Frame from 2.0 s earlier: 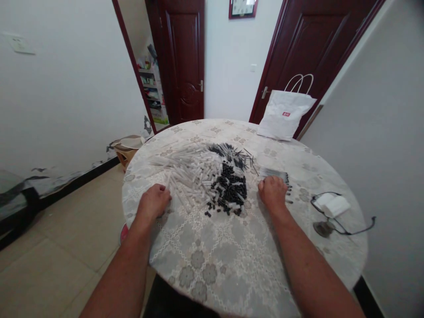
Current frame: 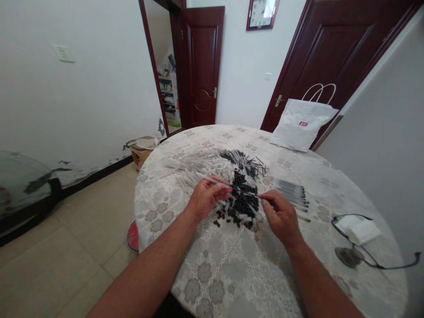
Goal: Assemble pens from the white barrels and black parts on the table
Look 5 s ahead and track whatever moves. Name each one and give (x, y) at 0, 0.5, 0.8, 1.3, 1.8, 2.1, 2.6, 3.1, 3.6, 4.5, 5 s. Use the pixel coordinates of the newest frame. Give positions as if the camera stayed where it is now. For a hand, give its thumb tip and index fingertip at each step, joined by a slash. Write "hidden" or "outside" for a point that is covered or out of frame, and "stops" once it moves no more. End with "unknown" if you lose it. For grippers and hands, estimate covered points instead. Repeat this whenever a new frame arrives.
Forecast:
translucent white pen barrel: (219, 181) (222, 186) (233, 199) (239, 203) (222, 182) (222, 183) (223, 185) (229, 189) (230, 191) stops
thin black ink refill: (249, 194) (245, 203) hidden hidden hidden hidden hidden hidden hidden hidden hidden
small black pen tip: hidden hidden hidden hidden hidden hidden (248, 204) (245, 195) (245, 196) (247, 199) (247, 199)
left hand: (224, 185)/(220, 183) (230, 192)/(228, 190) (240, 205)/(241, 203) (240, 204)/(242, 203) (217, 180)/(219, 180) (219, 181)/(219, 181) (224, 184)/(223, 184) (232, 191)/(231, 189) (235, 194)/(235, 190) (238, 197)/(237, 194) (238, 196)/(237, 194)
right hand: (263, 201)/(259, 200) (253, 210)/(251, 208) (247, 214)/(248, 212) (249, 214)/(250, 212) (258, 207)/(256, 205) (251, 211)/(247, 206) (250, 206)/(249, 205) (247, 201)/(248, 199) stops

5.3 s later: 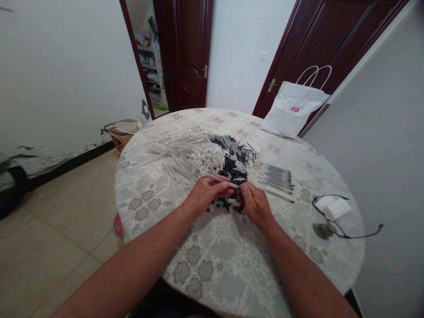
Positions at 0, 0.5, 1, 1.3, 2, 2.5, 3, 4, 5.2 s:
translucent white pen barrel: (221, 180) (221, 180) (221, 180) (221, 180) (223, 180) (248, 167) (248, 169) (230, 179) (233, 177)
small translucent pen cap: hidden hidden hidden hidden hidden hidden (227, 186) (212, 171) (216, 173)
left hand: (230, 184)/(229, 181) (231, 185)/(230, 181) (231, 184)/(229, 181) (229, 183)/(228, 180) (232, 184)/(231, 184) (232, 206)/(237, 199) (226, 188)/(228, 187) (212, 168)/(214, 169) (216, 170)/(218, 172)
right hand: (242, 187)/(239, 196) (242, 187)/(240, 196) (242, 187)/(240, 197) (240, 190)/(240, 189) (239, 190)/(238, 193) (259, 180)/(257, 178) (258, 181)/(256, 179) (243, 190)/(241, 189) (237, 188)/(235, 191)

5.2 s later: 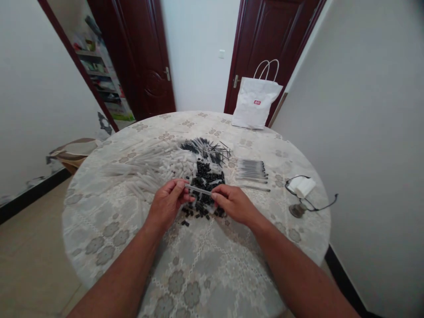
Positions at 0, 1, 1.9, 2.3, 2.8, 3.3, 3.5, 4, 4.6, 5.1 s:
translucent white pen barrel: (199, 190) (248, 183) (258, 186) stops
thin black ink refill: hidden hidden hidden hidden hidden (234, 167) (238, 165) (236, 169) (223, 172) (216, 174)
translucent white pen barrel: hidden hidden hidden hidden hidden hidden hidden hidden (122, 218) (161, 186)
left hand: (186, 184)/(189, 184) (192, 187)/(192, 189) (174, 181)/(177, 182) (158, 178)/(161, 177) (138, 177)/(142, 176) (129, 198)/(129, 196) (135, 214)/(130, 213) (135, 226)/(133, 224) (132, 222)/(131, 221) (162, 187)/(158, 186)
right hand: (212, 196)/(211, 200) (253, 185)/(250, 181) (235, 183)/(231, 179) (228, 182)/(223, 174) (229, 179)/(230, 179) (245, 173)/(245, 165) (252, 170)/(251, 162) (245, 174)/(244, 164) (234, 176)/(230, 173) (230, 178)/(225, 175)

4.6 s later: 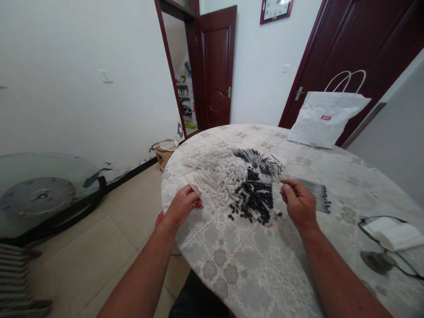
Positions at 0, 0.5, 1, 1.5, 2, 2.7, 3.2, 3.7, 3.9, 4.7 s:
thin black ink refill: (273, 179) (266, 179) (263, 181) (259, 184) (259, 185) (258, 186) (250, 193) hidden hidden hidden
translucent white pen barrel: (195, 191) (222, 177) (228, 182) (226, 181) (226, 181) (227, 182) (230, 185) (239, 191) stops
left hand: (200, 195)/(199, 195) (223, 178)/(219, 176) (230, 183)/(225, 181) (228, 183)/(224, 182) (227, 182)/(223, 181) (228, 183)/(224, 182) (234, 186)/(229, 185) (242, 194)/(238, 191) stops
right hand: (285, 186)/(281, 182) (280, 186)/(275, 183) (276, 186)/(271, 184) (274, 188)/(269, 185) (275, 188)/(270, 185) (275, 188)/(272, 185) (260, 198)/(255, 193) (256, 198)/(249, 191) (255, 201)/(249, 196) (251, 199)/(248, 202)

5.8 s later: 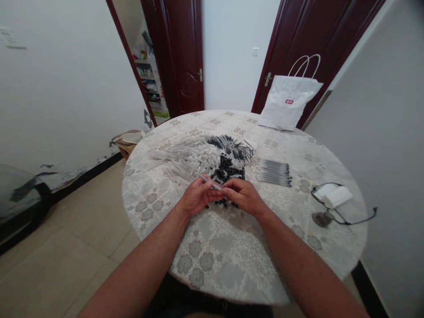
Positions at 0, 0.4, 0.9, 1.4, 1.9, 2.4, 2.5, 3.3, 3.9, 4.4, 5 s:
translucent white pen barrel: (213, 184) (213, 182) (216, 188) (218, 192) (215, 184) (213, 182) (213, 182) (212, 181) (213, 182) stops
small black pen tip: hidden hidden hidden (247, 188) (255, 176) (242, 179) (234, 182) (228, 186) (230, 186) (230, 186) hidden
left hand: (214, 183)/(210, 182) (213, 182)/(210, 180) (216, 188)/(215, 186) (219, 192)/(218, 190) (215, 186)/(214, 183) (215, 184)/(212, 181) (215, 183)/(211, 181) (215, 182)/(211, 180) (218, 184)/(214, 183) (218, 183)/(214, 183) (220, 185)/(217, 184)
right hand: (223, 190)/(222, 192) (256, 187)/(253, 188) (254, 194)/(248, 195) (251, 194)/(247, 195) (256, 177)/(256, 178) (242, 182)/(242, 180) (236, 185)/(236, 183) (229, 189)/(230, 187) (232, 189)/(231, 188) (232, 189)/(231, 188) (233, 187)/(233, 195)

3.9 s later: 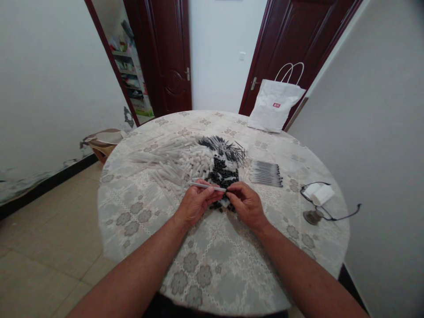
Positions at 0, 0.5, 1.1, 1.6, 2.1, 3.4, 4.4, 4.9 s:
translucent white pen barrel: (208, 186) (209, 187) (210, 188) (210, 191) (211, 191) (210, 189) (228, 178) (233, 175)
left hand: (215, 189)/(209, 187) (215, 188)/(210, 188) (217, 190)/(212, 189) (217, 192)/(214, 191) (218, 193)/(214, 192) (218, 191)/(214, 190) (227, 209)/(229, 205) (223, 206)/(227, 206)
right hand: (229, 194)/(228, 192) (229, 194)/(228, 192) (230, 192)/(229, 199) (229, 196)/(228, 196) (230, 198)/(229, 198) (232, 196)/(230, 199) (245, 189)/(241, 186) (250, 185)/(247, 183)

